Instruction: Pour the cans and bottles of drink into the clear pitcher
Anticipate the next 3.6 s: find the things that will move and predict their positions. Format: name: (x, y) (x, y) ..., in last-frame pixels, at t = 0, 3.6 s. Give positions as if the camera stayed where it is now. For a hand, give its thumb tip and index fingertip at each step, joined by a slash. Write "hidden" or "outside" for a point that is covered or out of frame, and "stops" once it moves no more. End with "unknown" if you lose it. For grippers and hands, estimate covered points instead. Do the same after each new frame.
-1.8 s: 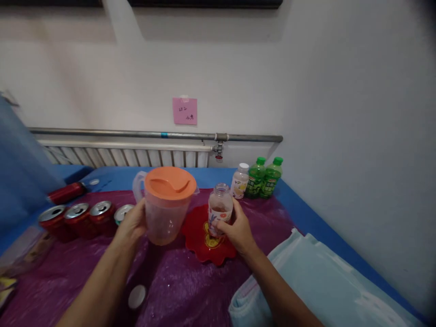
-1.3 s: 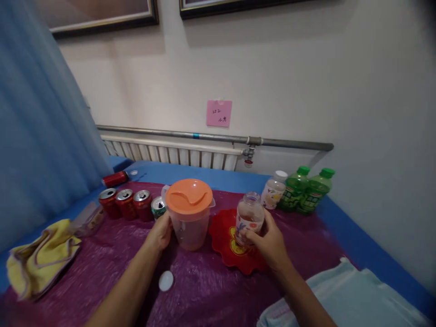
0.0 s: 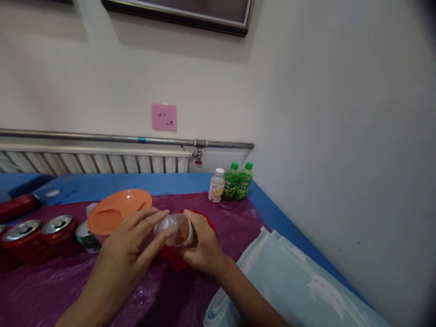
small clear bottle with white and pink label: (180, 231) (181, 190)
white bottle cap: (163, 228) (185, 172)
left hand: (169, 232)/(168, 215) outside/(80, 296)
right hand: (179, 247)/(182, 212) (140, 283)/(150, 231)

